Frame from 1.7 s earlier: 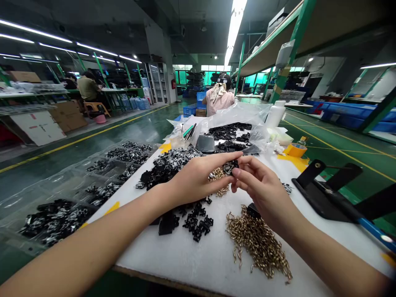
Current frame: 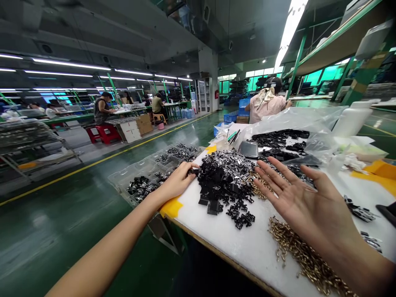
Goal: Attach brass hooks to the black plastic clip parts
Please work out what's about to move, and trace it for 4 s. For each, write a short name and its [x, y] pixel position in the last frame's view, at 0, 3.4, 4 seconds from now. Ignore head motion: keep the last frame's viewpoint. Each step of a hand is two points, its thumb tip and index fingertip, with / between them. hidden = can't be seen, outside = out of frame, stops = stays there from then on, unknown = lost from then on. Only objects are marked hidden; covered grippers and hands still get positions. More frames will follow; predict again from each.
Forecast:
left hand: [195, 174]/[199, 168] [186, 136]/[189, 127] [278, 171]/[295, 167]

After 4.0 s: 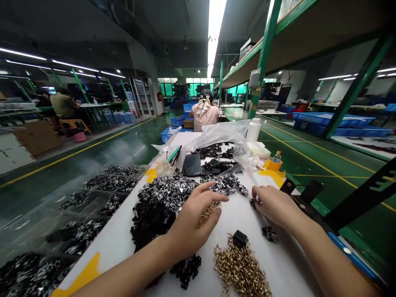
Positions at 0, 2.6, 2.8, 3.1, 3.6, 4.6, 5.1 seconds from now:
left hand: [217, 211]/[229, 204] [220, 202]/[221, 191] [217, 199]/[219, 190] [207, 193]/[209, 184] [208, 193]/[214, 186] [219, 204]/[219, 196] [221, 214]/[221, 200]

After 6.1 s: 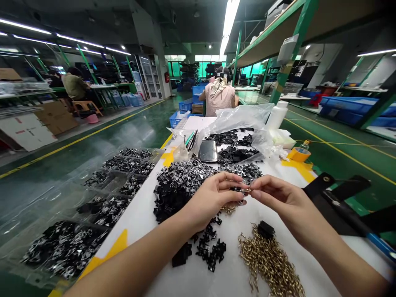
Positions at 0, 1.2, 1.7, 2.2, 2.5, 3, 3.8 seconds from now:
black plastic clip with metal insert: [240, 191] [245, 191] [246, 189] [248, 190] [248, 193] [249, 193] [251, 186]
left hand: [247, 197]/[245, 182] [255, 200]/[249, 188] [247, 185]/[252, 177] [246, 188]/[257, 182] [248, 188]/[259, 184] [249, 190]/[259, 184] [247, 191]/[253, 182]

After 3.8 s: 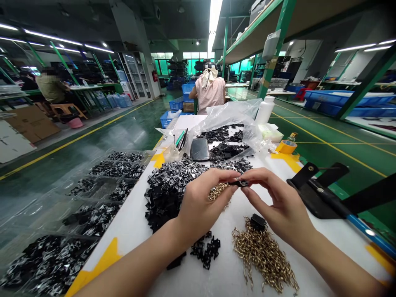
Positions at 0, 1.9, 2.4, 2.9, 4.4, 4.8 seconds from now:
black plastic clip with metal insert: [240, 182] [247, 201] [245, 198] [245, 203] [238, 194] [237, 196]
blue-handled soldering iron: [351, 218] [351, 218] [386, 256] [376, 288] [376, 238] [350, 228]
left hand: [236, 188]/[241, 179] [250, 207]/[247, 195] [248, 203]/[246, 192] [248, 209]/[246, 197] [243, 198]/[240, 188] [241, 201]/[241, 192]
right hand: [247, 191]/[243, 182] [373, 221]/[327, 212] [379, 259]/[336, 232] outside/[334, 279] [365, 218]/[326, 207] [345, 203]/[310, 193]

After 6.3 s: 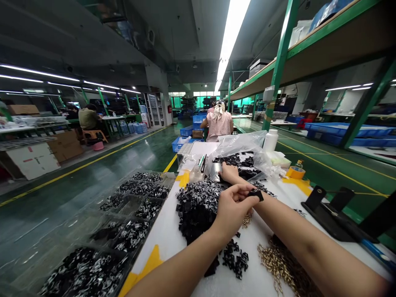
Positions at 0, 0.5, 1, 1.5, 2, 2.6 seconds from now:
right hand: [220, 170]/[223, 166] [262, 184]/[260, 185] [284, 199]/[286, 198] [292, 213]/[290, 213] [299, 238]/[287, 237] [298, 241]/[288, 241]

